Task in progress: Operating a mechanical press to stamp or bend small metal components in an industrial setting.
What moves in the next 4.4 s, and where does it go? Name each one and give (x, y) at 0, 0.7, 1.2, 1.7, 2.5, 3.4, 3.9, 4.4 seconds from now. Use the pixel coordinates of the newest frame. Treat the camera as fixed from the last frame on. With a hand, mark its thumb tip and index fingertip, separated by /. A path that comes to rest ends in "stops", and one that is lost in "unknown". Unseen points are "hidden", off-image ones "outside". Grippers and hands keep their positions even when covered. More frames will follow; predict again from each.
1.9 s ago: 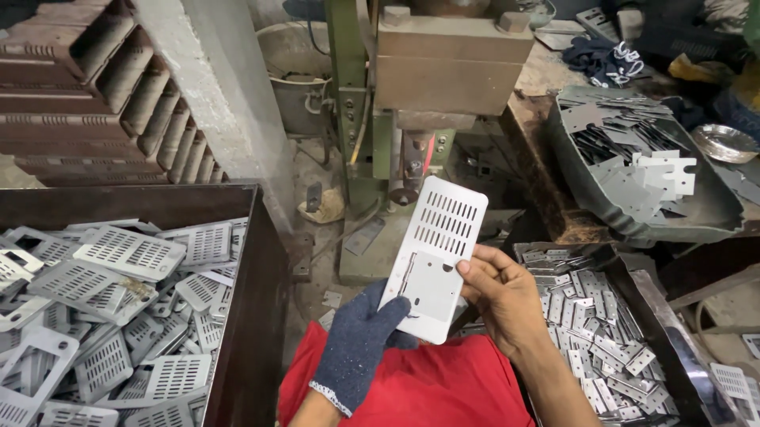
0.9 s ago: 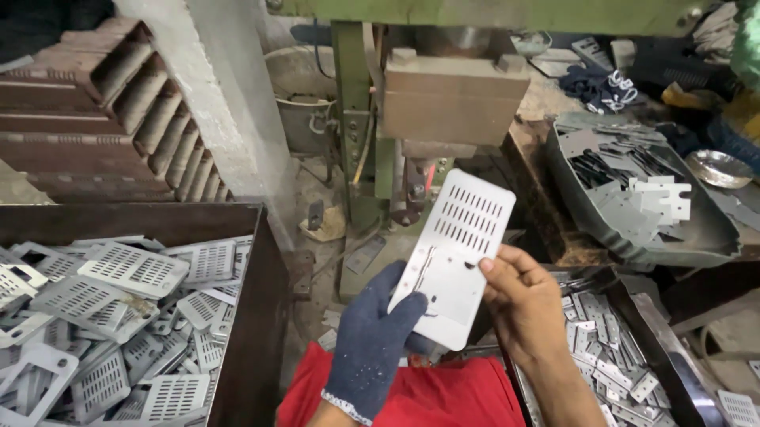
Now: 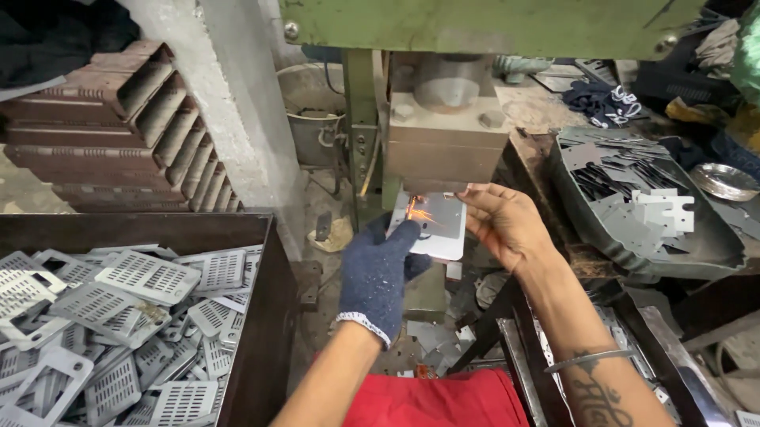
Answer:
vented metal panel with cover plate: (431, 213) (433, 208) (434, 209) (434, 207) (410, 247) hidden hidden hidden
vented metal panel with window: hidden hidden hidden hidden hidden hidden (198, 411) (209, 316)
left hand: (411, 224)/(414, 213) (419, 234)/(400, 201) (421, 232)/(402, 196) (424, 223)/(412, 194) (299, 272)/(320, 260) (194, 410)/(181, 388) (189, 415)/(189, 391) (183, 313)/(209, 296)
right hand: (470, 192)/(468, 188) (475, 187)/(465, 176) (474, 184)/(465, 172) (476, 178)/(466, 171) (512, 282)/(488, 269) (623, 394)/(628, 385) unknown

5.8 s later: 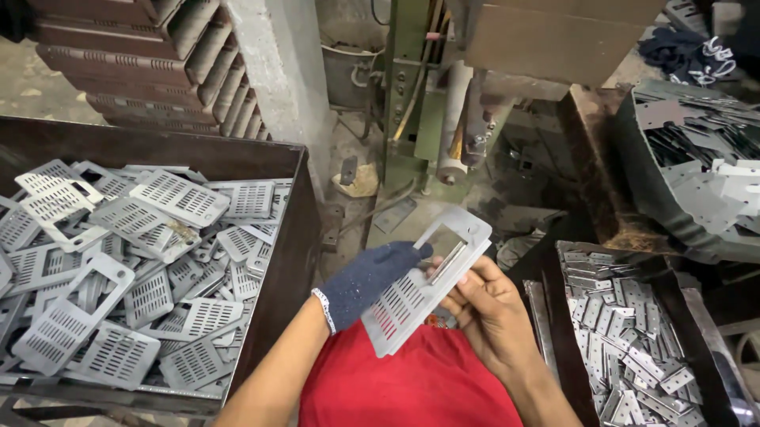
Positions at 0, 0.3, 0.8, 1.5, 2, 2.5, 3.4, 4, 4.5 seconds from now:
vented metal panel with window: (425, 280) (418, 273) (440, 219) (435, 210) (437, 201) (445, 119) (449, 121) (454, 125) (440, 115)
small metal hinge: (449, 263) (442, 260) (470, 235) (461, 236) (467, 225) (476, 135) hidden hidden (471, 130)
left hand: (401, 275)/(429, 254) (407, 250)/(416, 245) (422, 255)/(430, 237) (413, 227)/(421, 217) (418, 222)/(423, 209) (432, 127)/(430, 126) (396, 123)/(398, 123) (404, 128)/(405, 129) (382, 119)/(388, 120)
right hand: (464, 273)/(452, 258) (476, 268)/(466, 269) (492, 249)/(491, 237) (505, 255)/(494, 251) (518, 246)/(504, 236) (531, 144)/(530, 150) (534, 141)/(533, 148) (547, 148)/(539, 152) (522, 144)/(521, 149)

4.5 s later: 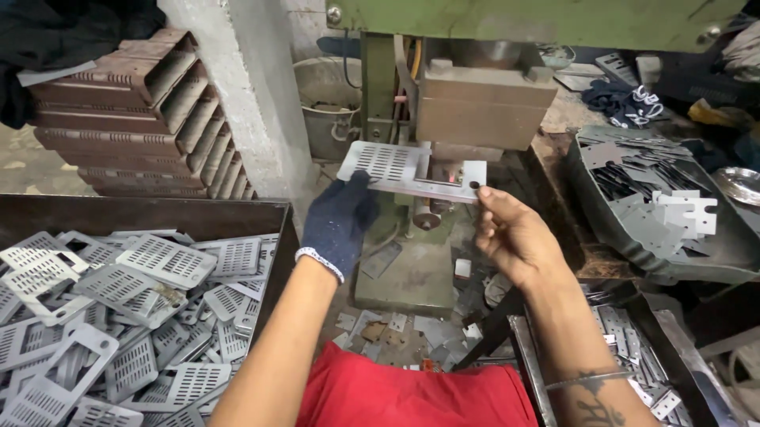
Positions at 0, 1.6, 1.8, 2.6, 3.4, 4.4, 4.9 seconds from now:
vented metal panel with window: (412, 171) hidden (382, 381) (446, 277) (458, 290) stops
small metal hinge: (441, 183) hidden hidden (428, 294) hidden hidden hidden
notched flat metal plate: hidden (659, 218) (548, 256) (452, 293) (452, 313) (450, 308) (447, 310)
right hand: (487, 193)/(487, 197) (649, 233)/(665, 218) (559, 264)/(563, 259) (456, 327)/(450, 305) (478, 303)/(478, 295) stops

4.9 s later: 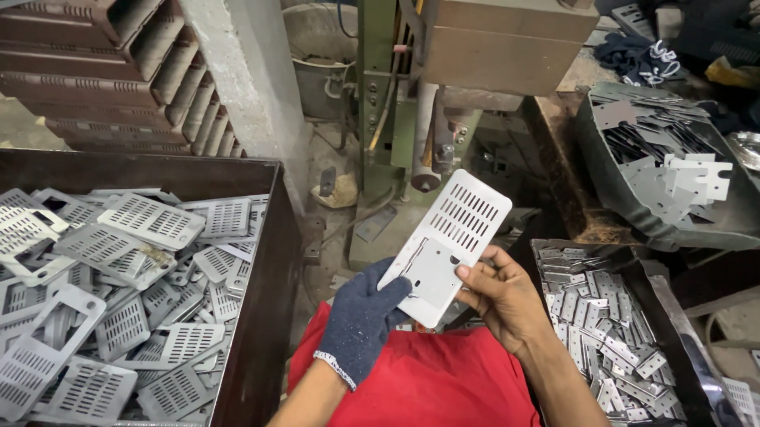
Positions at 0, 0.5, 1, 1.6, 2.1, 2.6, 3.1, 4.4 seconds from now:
vented metal panel with window: (445, 248) (446, 248) (446, 244) (476, 176) (452, 162) (452, 160) (453, 157) (474, 155)
notched flat metal plate: (436, 272) (436, 272) (438, 268) (470, 186) (458, 162) (457, 162) (460, 152) (474, 155)
left hand: (403, 282)/(405, 263) (403, 282)/(409, 265) (407, 280)/(411, 263) (439, 201)/(443, 182) (433, 169)/(428, 158) (429, 190)/(417, 159) (438, 178)/(421, 147) (438, 191)/(434, 145)
right hand: (464, 268)/(468, 254) (464, 271)/(468, 256) (466, 263)/(468, 249) (503, 182)/(501, 167) (486, 147)/(495, 141) (486, 147)/(489, 141) (485, 133)/(479, 119) (510, 136)/(503, 136)

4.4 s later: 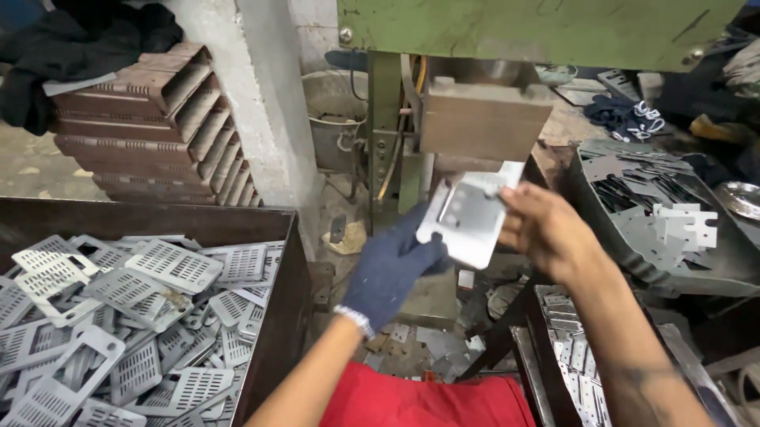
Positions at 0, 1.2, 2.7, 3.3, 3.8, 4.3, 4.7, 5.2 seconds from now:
vented metal panel with window: hidden (187, 367) (299, 326) (374, 338) (406, 330) (420, 309) (426, 271) (411, 262)
small metal hinge: hidden hidden (605, 370) (433, 308) (416, 311) (422, 314) (453, 286) (441, 287)
left hand: (439, 245)/(435, 203) (75, 304)/(101, 281) (240, 293)/(257, 297) (391, 312)/(371, 255) (439, 346)/(410, 255) (442, 345)/(422, 252) (452, 346)/(450, 328) (402, 292)/(408, 286)
right hand: (504, 194)/(499, 192) outside/(599, 426) (593, 364)/(594, 364) (443, 321)/(447, 300) (425, 333)/(419, 310) (457, 333)/(440, 328) (474, 294)/(467, 293) (480, 301)/(466, 288)

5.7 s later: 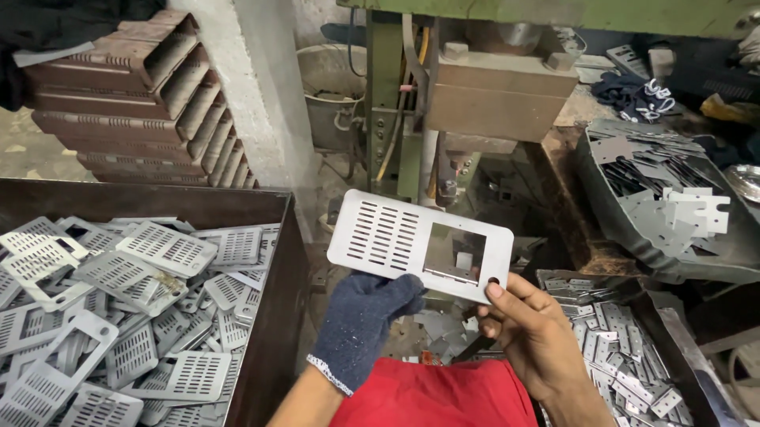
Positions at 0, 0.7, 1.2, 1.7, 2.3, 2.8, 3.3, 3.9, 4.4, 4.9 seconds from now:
vented metal panel with window: (420, 246) (429, 193) (428, 167) (424, 170) (435, 175) (438, 175) (408, 167) (407, 271) hidden hidden
small metal hinge: (451, 276) (457, 217) (455, 181) hidden hidden hidden hidden hidden hidden hidden
notched flat metal plate: hidden hidden hidden hidden hidden hidden hidden (701, 219) (692, 233) (552, 265)
left hand: (409, 281)/(416, 276) (415, 221)/(418, 205) (420, 180)/(417, 186) (401, 178)/(400, 179) (382, 175)/(389, 173) (382, 176)/(386, 172) (351, 169)/(355, 164) (368, 226)/(375, 213) unknown
right hand: (494, 288)/(478, 276) (503, 228)/(495, 236) (494, 186)/(498, 195) (496, 187)/(499, 194) (515, 195)/(510, 198) (519, 202)/(512, 204) (490, 199)/(486, 197) (680, 233)/(697, 228) (709, 231)/(712, 229) (601, 266)/(598, 260)

